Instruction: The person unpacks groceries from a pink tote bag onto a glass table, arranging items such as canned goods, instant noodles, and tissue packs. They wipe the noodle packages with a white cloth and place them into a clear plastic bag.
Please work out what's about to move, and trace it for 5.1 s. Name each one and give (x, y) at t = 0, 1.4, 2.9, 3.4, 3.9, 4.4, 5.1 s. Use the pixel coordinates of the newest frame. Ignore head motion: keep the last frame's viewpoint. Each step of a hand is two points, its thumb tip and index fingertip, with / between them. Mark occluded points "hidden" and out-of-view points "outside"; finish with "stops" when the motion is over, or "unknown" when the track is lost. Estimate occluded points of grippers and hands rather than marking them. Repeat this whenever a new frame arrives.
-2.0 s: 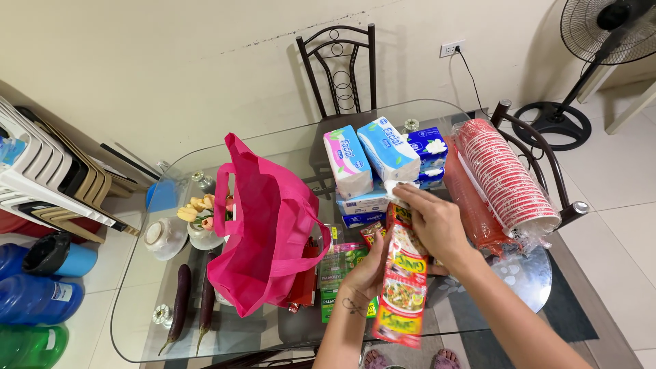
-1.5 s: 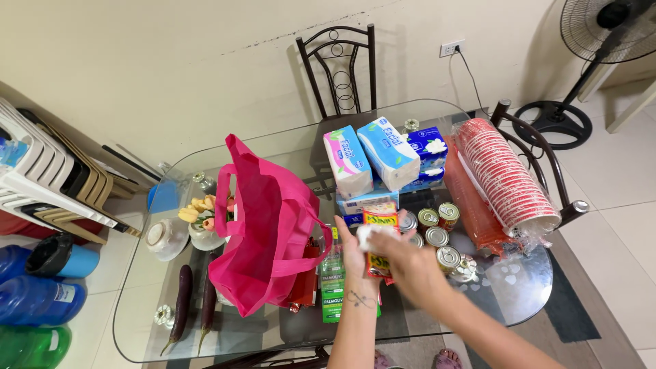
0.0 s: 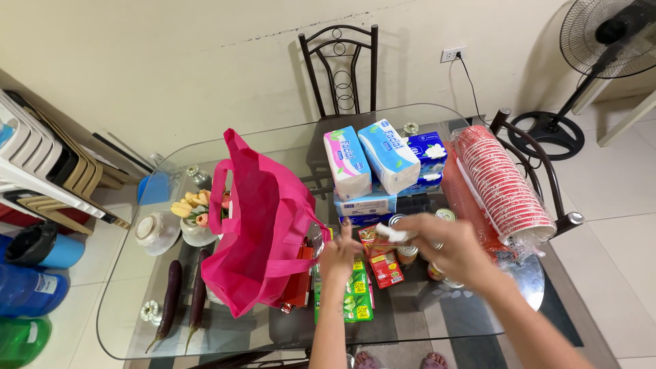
red and yellow seasoning sachet strip: (382, 261) (367, 217) (340, 205) (374, 217) (380, 203) (384, 211) (407, 220)
white wiping cloth: (392, 234) (370, 198) (368, 206) (409, 225) (394, 214) (387, 216) (431, 159)
left hand: (346, 216)/(382, 223) (352, 207)/(377, 191) (334, 210)/(356, 184) (324, 206)/(358, 183) (366, 209)/(397, 197) (366, 211)/(394, 203) (405, 258)/(416, 245)
right hand: (413, 244)/(400, 224) (383, 226)/(371, 203) (377, 229)/(367, 210) (409, 223)/(409, 221) (399, 240)/(386, 222) (403, 236)/(386, 225) (434, 173)/(431, 153)

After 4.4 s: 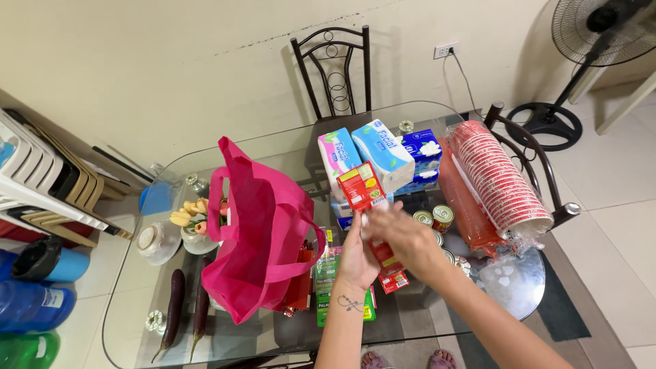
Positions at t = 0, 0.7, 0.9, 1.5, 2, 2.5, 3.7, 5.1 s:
red and yellow seasoning sachet strip: (371, 210) (394, 217) (389, 227) (385, 252) (366, 224) (353, 226) (372, 232) (359, 228)
white wiping cloth: (373, 215) (412, 155) (416, 157) (359, 211) (372, 170) (351, 229) (411, 240) (418, 235)
left hand: (353, 212)/(381, 201) (394, 256)/(405, 241) (391, 257)/(388, 214) (329, 220)/(381, 205) (346, 216)/(359, 193) (314, 215)/(337, 185) (323, 215)/(365, 193) (321, 218)/(354, 202)
right hand: (390, 234)/(372, 224) (415, 169)/(411, 149) (423, 170)/(422, 154) (383, 225)/(368, 216) (387, 187)/(381, 172) (374, 245)/(363, 235) (419, 233)/(415, 228) (428, 255)/(423, 234)

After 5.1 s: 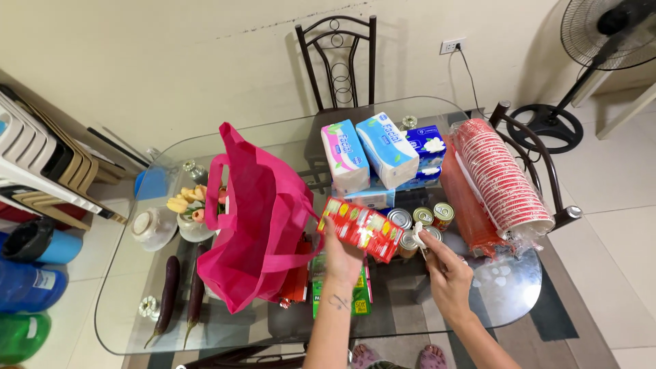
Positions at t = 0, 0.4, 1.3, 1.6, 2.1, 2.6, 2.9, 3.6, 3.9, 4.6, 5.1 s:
red and yellow seasoning sachet strip: (361, 229) (361, 238) (366, 220) (382, 230) (372, 230) (370, 228) (375, 238) (386, 233) (369, 237) (364, 242) (371, 248)
white wiping cloth: (420, 236) (382, 237) (414, 223) (380, 224) (393, 231) (409, 215) (405, 231) (363, 238) (396, 209) (370, 224) (368, 229)
left hand: (323, 218)/(356, 202) (339, 230)/(356, 204) (326, 223)/(363, 193) (356, 223)/(382, 200) (334, 233)/(353, 201) (374, 236)/(389, 215) (335, 232)/(352, 203) (335, 222)/(349, 195) (330, 223)/(367, 200) (345, 223)/(376, 210) (361, 227)/(374, 223)
right hand: (429, 257)/(425, 235) (398, 259)/(389, 236) (419, 243)/(421, 223) (395, 247)/(383, 227) (405, 254)/(397, 230) (416, 232)/(414, 214) (417, 232)/(411, 221) (387, 258)/(375, 241) (406, 236)/(404, 208) (387, 238)/(374, 226) (387, 244)/(373, 230)

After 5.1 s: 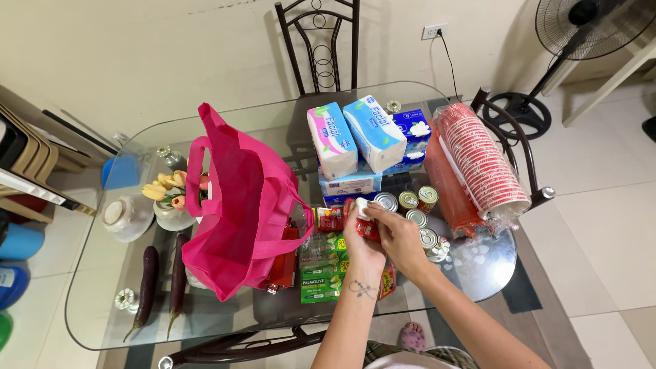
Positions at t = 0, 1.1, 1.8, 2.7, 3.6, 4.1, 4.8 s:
red and yellow seasoning sachet strip: (364, 228) (355, 195) (380, 206) (361, 220) (383, 208) (372, 206) (382, 203)
white wiping cloth: (363, 208) (370, 197) (363, 200) (373, 203) (378, 221) (371, 212) (393, 259)
left hand: (354, 206)/(367, 202) (350, 186)/(369, 185) (341, 196)/(355, 173) (349, 206)/(366, 185) (362, 212)/(377, 210) (355, 202)/(381, 194) (355, 200)/(376, 191)
right hand: (381, 222)/(368, 209) (383, 216)/(376, 201) (383, 223)/(371, 206) (389, 220)/(379, 207) (393, 228)/(384, 211) (388, 232)/(377, 216) (391, 220)/(391, 211)

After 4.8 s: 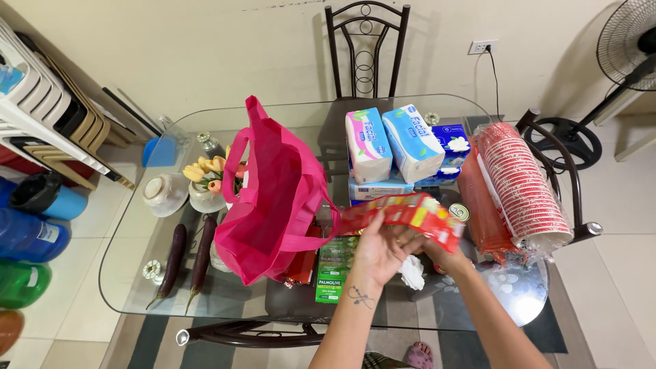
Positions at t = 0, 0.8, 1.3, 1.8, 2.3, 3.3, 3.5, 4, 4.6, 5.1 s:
red and yellow seasoning sachet strip: (405, 216) (418, 232) (396, 194) (355, 186) (349, 194) (403, 217) (426, 193) (468, 208) (429, 228) (425, 236)
left hand: (379, 210)/(402, 203) (366, 200)/(401, 193) (408, 207)/(411, 184) (331, 160)/(343, 135) (314, 165)/(327, 145) (410, 191)/(403, 171) (425, 242)/(424, 211) (376, 219)/(389, 237) (406, 248)/(377, 188) (385, 211)/(397, 208)
right hand: (412, 234)/(412, 225) (436, 221)/(430, 220) (418, 183)/(417, 174) (402, 214)/(407, 217) (394, 217)/(402, 221) (412, 207)/(403, 190) (439, 177)/(436, 159) (474, 171)/(467, 154) (436, 208)/(432, 197) (435, 230)/(430, 210)

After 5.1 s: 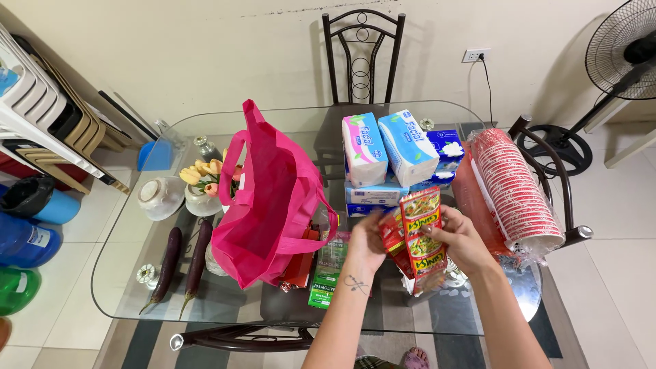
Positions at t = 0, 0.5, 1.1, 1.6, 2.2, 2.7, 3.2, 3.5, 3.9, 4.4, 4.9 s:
red and yellow seasoning sachet strip: (418, 236) (417, 214) (413, 229) (411, 239) (390, 269) (380, 252) (379, 238) (387, 246) (400, 231) (407, 259) (409, 268)
clear plastic bag: (330, 255) (330, 255) (330, 255) (330, 255) (330, 255) (330, 255) (330, 255) (330, 255) (330, 255) (330, 255) (347, 223)
left hand: (379, 211)/(391, 209) (393, 214)/(393, 178) (412, 189)/(390, 152) (387, 192)/(381, 173) (355, 291)/(366, 255) (370, 250)/(353, 228) (373, 256)/(374, 235) (378, 250)/(370, 229) (389, 243)/(378, 218) (333, 264)/(339, 234) (352, 232)/(349, 232)
right hand: (428, 229)/(423, 210) (427, 213)/(420, 198) (409, 226)/(406, 205) (407, 219)/(403, 201) (385, 252)/(392, 248) (379, 245)/(379, 239) (386, 233)/(398, 226) (392, 236)/(391, 224) (401, 223)/(401, 211) (416, 237)/(399, 246) (410, 248)/(405, 245)

